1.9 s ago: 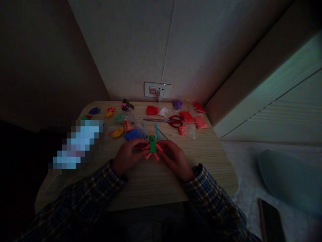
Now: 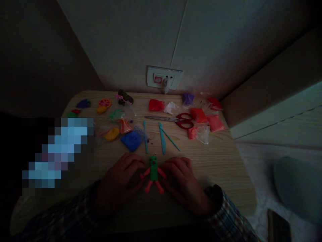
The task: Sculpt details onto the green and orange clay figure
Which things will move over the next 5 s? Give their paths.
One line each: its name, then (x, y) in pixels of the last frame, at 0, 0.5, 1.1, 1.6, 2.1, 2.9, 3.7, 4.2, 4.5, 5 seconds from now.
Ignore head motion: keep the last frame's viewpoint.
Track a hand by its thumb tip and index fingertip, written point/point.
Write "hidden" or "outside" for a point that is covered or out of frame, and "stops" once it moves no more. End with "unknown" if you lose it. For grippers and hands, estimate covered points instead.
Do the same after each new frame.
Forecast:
green and orange clay figure: (154, 171) (154, 170) (151, 166) (151, 182) (149, 189) (150, 178) stops
bag of blue clay: (131, 141) (131, 141) (131, 141) (131, 141) (131, 141) (131, 141) (134, 138) (131, 137) (136, 145) (140, 146)
left hand: (145, 175)/(148, 172) (144, 172)/(144, 171) (145, 167)/(145, 165) (146, 170)/(147, 167) (148, 176)/(147, 176) (132, 148)/(131, 139) (137, 142)/(134, 128) (134, 142)/(132, 129) (136, 148)/(138, 137) (140, 148)/(142, 141)
right hand: (162, 177)/(158, 171) (161, 177)/(158, 169) (152, 174)/(149, 163) (158, 191)/(153, 179) (152, 199)/(151, 186) (152, 185)/(148, 175) (170, 141)/(169, 137) (172, 137)/(170, 139) (174, 139)/(172, 139) (161, 143)/(158, 144)

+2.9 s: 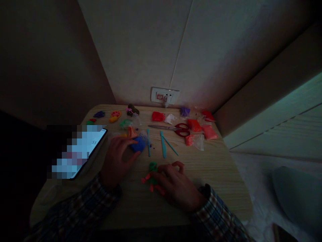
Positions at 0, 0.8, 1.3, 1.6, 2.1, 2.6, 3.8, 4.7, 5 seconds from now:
bag of blue clay: (138, 144) (140, 143) (138, 141) (143, 147) (145, 147) (152, 139) (155, 144) (144, 141) (144, 141)
thin teal sculpting tool: (171, 147) (171, 147) (170, 142) (171, 141) (168, 139) (170, 135) (171, 137) (158, 146) (155, 146)
left hand: (138, 150)/(137, 143) (142, 146)/(140, 134) (140, 145)/(139, 134) (142, 150)/(144, 141) (145, 150)/(147, 144) (147, 143)/(153, 133) (155, 154)/(158, 139) (144, 141)/(144, 139) (144, 141)/(143, 140)
right hand: (155, 183)/(151, 174) (171, 147)/(170, 144) (172, 143)/(171, 144) (173, 143)/(171, 144) (163, 146)/(160, 147) (158, 144)/(163, 149) (158, 145)/(166, 151) (162, 147)/(157, 155) (160, 149)/(153, 148)

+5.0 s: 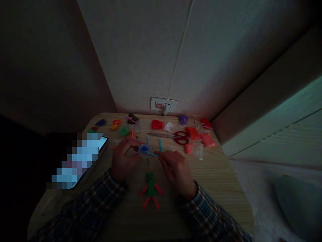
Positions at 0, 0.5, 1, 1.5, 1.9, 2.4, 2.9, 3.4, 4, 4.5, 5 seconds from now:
bag of blue clay: (143, 150) (145, 153) (145, 155) (146, 158) (145, 160) (145, 159) (140, 147) (137, 147) (134, 144) stops
thin teal sculpting tool: (154, 155) (155, 158) (155, 159) (155, 161) (155, 163) (155, 162) (166, 151) (162, 151) (155, 157) (158, 153) (158, 153)
tiny piece of blue clay: hidden hidden hidden hidden hidden hidden (160, 145) (155, 145) (149, 154) (149, 149) hidden
left hand: (144, 150)/(143, 149) (146, 151)/(144, 153) (146, 151)/(144, 154) (148, 155)/(146, 156) (149, 157)/(145, 157) (146, 155)/(145, 156) (137, 147)/(142, 143) (140, 147)/(144, 139) (150, 154)/(147, 154) (145, 150)/(148, 150) (142, 149)/(136, 152)
right hand: (159, 157)/(153, 156) (159, 161)/(152, 161) (160, 162)/(153, 164) (159, 164)/(154, 168) (155, 163)/(153, 173) (156, 164)/(156, 174) (168, 153)/(164, 162) (162, 153)/(159, 161) (156, 160)/(151, 164) (161, 157)/(154, 160) (162, 157)/(154, 160)

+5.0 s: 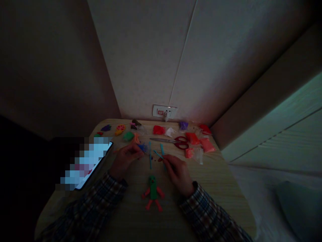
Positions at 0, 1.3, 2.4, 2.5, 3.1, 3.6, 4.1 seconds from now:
left hand: (145, 152)/(140, 156) (149, 153)/(151, 157) (151, 155)/(154, 157) (151, 156)/(154, 156) (151, 153)/(151, 154) (147, 148)/(149, 151) (148, 150)/(149, 152)
right hand: (164, 160)/(157, 163) (160, 164)/(155, 165) (161, 163)/(157, 164) (161, 162)/(157, 165) (157, 161)/(154, 164) (158, 160)/(154, 163) (157, 157)/(152, 156)

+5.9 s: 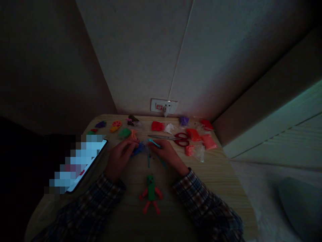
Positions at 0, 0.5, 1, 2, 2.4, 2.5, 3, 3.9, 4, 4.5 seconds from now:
green and orange clay figure: (151, 192) (151, 192) (151, 192) (151, 192) (151, 192) (151, 192) (152, 192) (169, 156) stops
thin teal sculpting tool: (155, 144) (169, 140) (170, 149) (166, 152) (169, 154) (169, 154) (169, 154) hidden hidden hidden
left hand: (137, 143)/(138, 146) (139, 146)/(136, 148) (141, 148)/(142, 150) (146, 154)/(142, 156) (145, 153)/(145, 153) (146, 153)/(144, 153) (144, 154)/(144, 155) (145, 156)/(143, 153) (145, 156)/(142, 154) (143, 155)/(142, 158)
right hand: (150, 146)/(144, 148) (165, 140)/(160, 138) (169, 153)/(167, 151) (173, 154)/(167, 147) (156, 170)/(151, 171) (153, 174)/(149, 173) (152, 184)/(150, 178) (173, 154)/(166, 148) stops

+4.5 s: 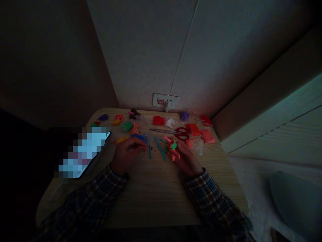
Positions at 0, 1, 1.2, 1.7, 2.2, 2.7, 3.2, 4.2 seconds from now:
green and orange clay figure: (172, 147) (163, 155) (162, 155) (165, 150) (165, 151) (162, 155) stops
left hand: (146, 146)/(145, 148) (154, 153)/(150, 151) stops
right hand: (176, 143)/(169, 139) (169, 151)/(162, 146) (168, 151)/(162, 146) (171, 148)/(164, 144) stops

